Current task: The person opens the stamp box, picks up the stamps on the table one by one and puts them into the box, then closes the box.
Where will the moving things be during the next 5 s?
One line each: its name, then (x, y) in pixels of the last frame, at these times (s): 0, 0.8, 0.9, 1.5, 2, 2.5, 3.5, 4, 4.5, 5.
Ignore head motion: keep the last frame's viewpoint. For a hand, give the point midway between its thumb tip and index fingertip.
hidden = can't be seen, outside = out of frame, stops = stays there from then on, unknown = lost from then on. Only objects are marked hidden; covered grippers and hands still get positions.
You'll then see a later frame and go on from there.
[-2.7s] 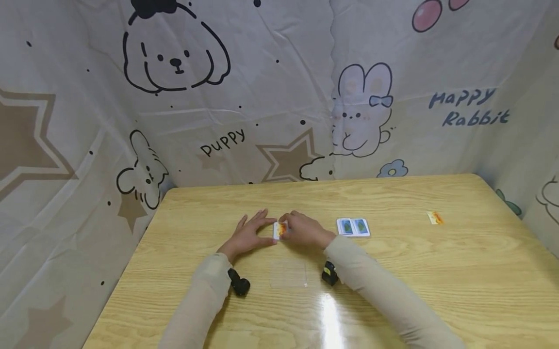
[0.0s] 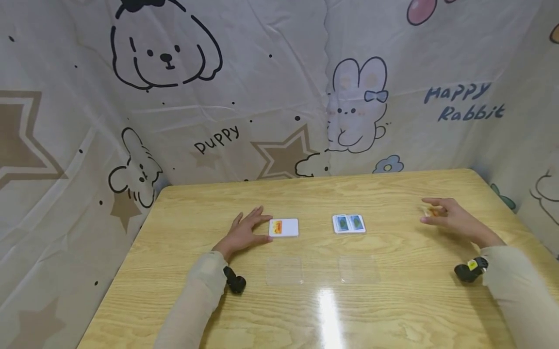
orange and yellow stamp: (431, 211) (431, 213) (432, 212) (431, 213) (431, 214) (429, 216) (414, 208) (366, 207) (332, 211) (311, 220)
right hand: (416, 208) (422, 209) (423, 210) (422, 211) (421, 212) (420, 214) (404, 208) (361, 208) (327, 211) (307, 220)

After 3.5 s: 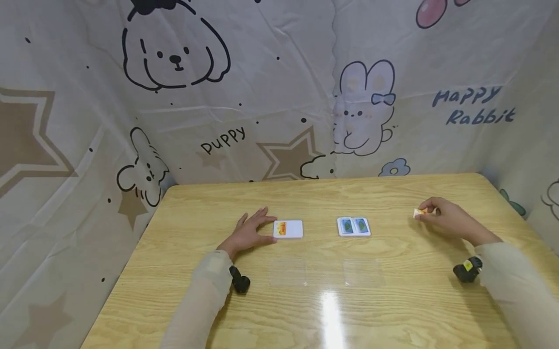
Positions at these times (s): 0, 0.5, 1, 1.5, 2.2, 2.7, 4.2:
orange and yellow stamp: (420, 212) (372, 210) (337, 214) (316, 222) (298, 227) stops
right hand: (410, 212) (366, 210) (332, 214) (312, 222) (297, 227) (293, 227) (295, 262)

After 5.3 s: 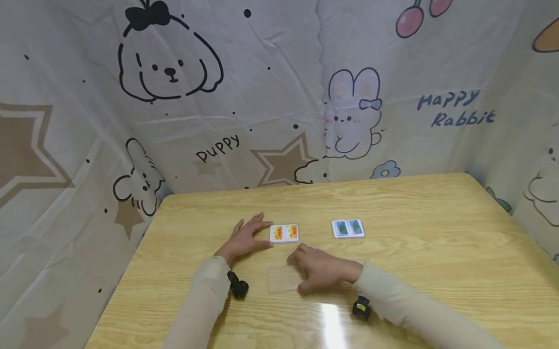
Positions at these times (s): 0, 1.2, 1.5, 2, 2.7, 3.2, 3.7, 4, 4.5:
clear plastic box lid: (286, 278) (284, 233) stops
right hand: (293, 272) (289, 230) (288, 230) (288, 231) (288, 230) (288, 230) (288, 230) (291, 227) (303, 228)

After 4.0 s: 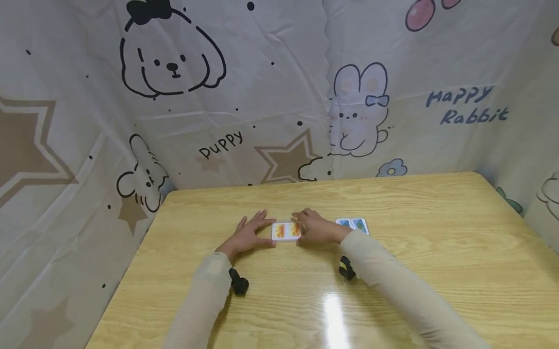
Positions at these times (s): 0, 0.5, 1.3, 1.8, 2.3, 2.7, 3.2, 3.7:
clear plastic box lid: hidden (362, 273) (362, 273) (362, 273) (363, 275) (359, 251) (353, 228) (352, 228)
left hand: (276, 229) (282, 216) (328, 217) (335, 219) (338, 222) stops
right hand: (294, 226) (306, 227) (349, 257) (361, 270) (363, 269) (362, 245) (355, 225) (354, 224)

